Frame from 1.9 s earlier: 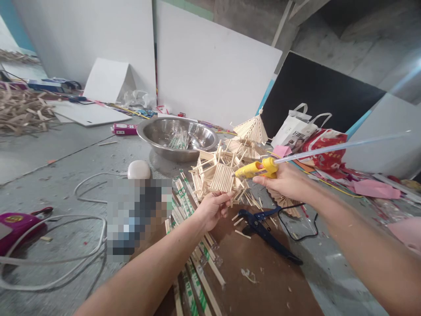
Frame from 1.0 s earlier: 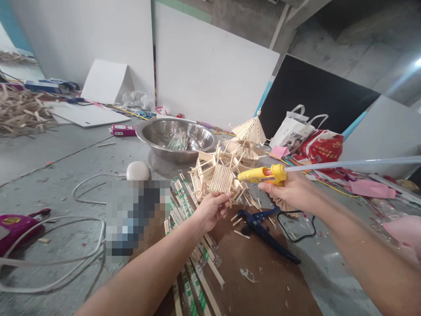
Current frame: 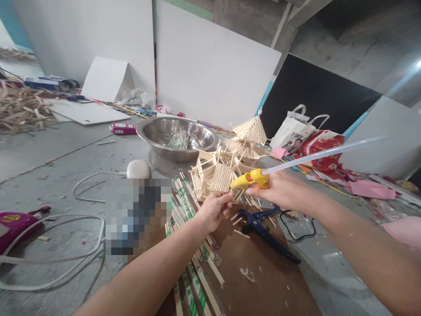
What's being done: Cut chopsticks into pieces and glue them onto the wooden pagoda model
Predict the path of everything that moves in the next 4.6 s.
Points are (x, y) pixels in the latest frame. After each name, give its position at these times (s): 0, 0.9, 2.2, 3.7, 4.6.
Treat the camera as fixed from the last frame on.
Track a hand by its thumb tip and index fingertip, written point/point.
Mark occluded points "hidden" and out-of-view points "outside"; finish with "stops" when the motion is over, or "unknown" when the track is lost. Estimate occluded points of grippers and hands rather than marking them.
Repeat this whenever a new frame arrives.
yellow hot glue gun: (254, 179) (254, 176) (264, 168) stops
right hand: (250, 190)/(249, 188) (249, 188)/(251, 183) (259, 180)/(255, 174) (255, 179)/(251, 174) (255, 178)/(250, 173)

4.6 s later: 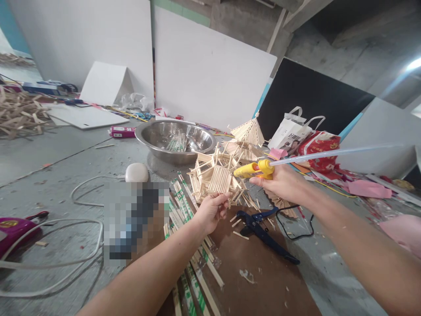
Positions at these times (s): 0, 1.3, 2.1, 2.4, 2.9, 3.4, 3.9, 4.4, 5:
yellow hot glue gun: (259, 169) (269, 175) (310, 192) (319, 195) (294, 198) (293, 201) (297, 203) stops
left hand: (231, 194)/(226, 199) (231, 194)/(224, 200) (242, 217)/(238, 223) (242, 223)/(236, 232) (239, 226)/(233, 230) (232, 227)/(232, 231) (231, 225)/(230, 232) (230, 227)/(231, 232) (236, 223)/(232, 224)
right hand: (253, 180)/(248, 174) (261, 187)/(260, 183) unknown

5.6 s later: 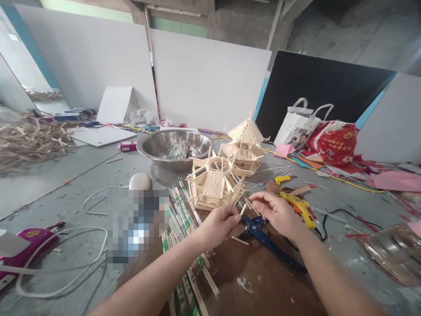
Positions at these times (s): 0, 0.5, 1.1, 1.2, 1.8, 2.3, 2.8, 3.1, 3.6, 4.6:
short chopstick piece: (243, 211) (241, 204) (229, 194) (229, 194) (229, 191) hidden hidden hidden hidden hidden
left hand: (241, 216)/(236, 225) (240, 208)/(237, 216) (229, 200)/(229, 207) (228, 201)/(230, 208) (230, 206)/(233, 208) (237, 232)/(238, 237) (237, 231)/(236, 236) (237, 238)/(238, 239) (224, 233)/(223, 241) unknown
right hand: (254, 203)/(249, 201) (243, 197)/(245, 198) (231, 186)/(233, 188) (230, 185)/(232, 187) (231, 180)/(233, 182) (264, 199)/(264, 202) (250, 204)/(254, 204) (252, 201)/(256, 205) (230, 254)/(233, 253) (232, 264)/(231, 258)

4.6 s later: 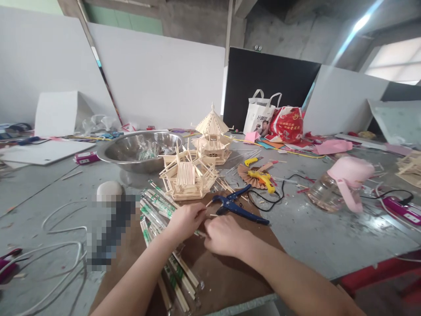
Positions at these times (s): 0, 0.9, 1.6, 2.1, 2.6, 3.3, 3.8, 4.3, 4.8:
clear and green chopstick wrapper: (199, 233) (214, 202) (213, 210) (208, 203) (191, 211) (235, 284) stops
wooden chopstick: hidden (220, 196) (229, 197) (246, 186) (243, 214) (230, 200) (213, 188) (212, 201) (204, 209)
wooden chopstick: hidden (221, 197) (229, 199) (246, 188) (249, 220) (237, 215) (227, 220) (226, 211) (227, 203)
right hand: (210, 238)/(209, 234) (232, 187)/(226, 193) (219, 200)/(214, 203) (278, 171)/(270, 177) (259, 175)/(255, 181) (251, 177)/(248, 182) (241, 184)/(236, 187) (225, 176)/(227, 178) (199, 193)/(200, 199)

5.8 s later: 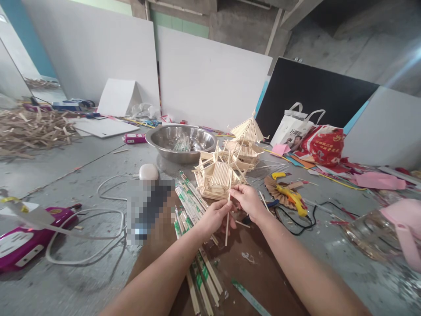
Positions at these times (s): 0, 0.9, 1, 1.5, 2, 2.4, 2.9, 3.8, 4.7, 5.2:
blue cutting pliers: (246, 219) (246, 219) (246, 219) (246, 219) (246, 219) (246, 219) (246, 219) (261, 215) (292, 190) (285, 192)
wooden chopstick: (228, 212) (228, 208) (228, 208) (228, 208) (232, 211) (233, 218) (238, 205) (237, 199) (238, 199) (245, 210)
wooden chopstick: (264, 202) (264, 202) (264, 202) (265, 202) (269, 208) (271, 209) (278, 218) (253, 198) hidden hidden
left hand: (234, 201)/(236, 211) (233, 200)/(235, 210) (233, 200)/(234, 210) (233, 201)/(235, 211) (235, 200)/(238, 207) (240, 204)/(239, 219) (240, 204)/(240, 216) (238, 201)/(236, 214) (238, 202)/(235, 214) (249, 211)/(245, 224)
right hand: (229, 190)/(229, 196) (230, 188)/(228, 191) (230, 188)/(227, 191) (228, 188)/(228, 192) (235, 195)/(234, 197) (241, 205)/(239, 208) (259, 210)/(254, 209) (268, 207)/(262, 198) (292, 206)/(294, 208) (287, 207)/(284, 213)

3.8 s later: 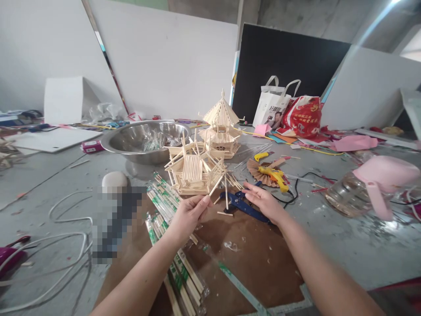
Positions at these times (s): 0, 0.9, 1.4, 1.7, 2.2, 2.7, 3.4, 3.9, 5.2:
blue cutting pliers: (243, 203) (269, 172) (261, 176) (267, 179) (271, 182) (237, 204) (234, 213) (232, 209) (249, 217)
wooden chopstick: (210, 195) (211, 195) (218, 206) (220, 213) (212, 198) (217, 203) (221, 206) (220, 204) (229, 217)
left hand: (210, 198)/(212, 210) (209, 199)/(209, 212) (221, 207)/(221, 220) (226, 213)/(226, 227) (214, 201)/(211, 220) (217, 206)/(212, 222) (219, 211)/(219, 225) (219, 209)/(215, 224) (221, 230)/(224, 225)
right hand: (247, 194)/(242, 186) (267, 189)/(271, 191) (262, 192)/(260, 199) (267, 202)/(251, 188) (258, 201)/(258, 190) (244, 218)/(237, 194) (241, 226)/(233, 203) (247, 224)/(234, 207) (245, 205)/(256, 228)

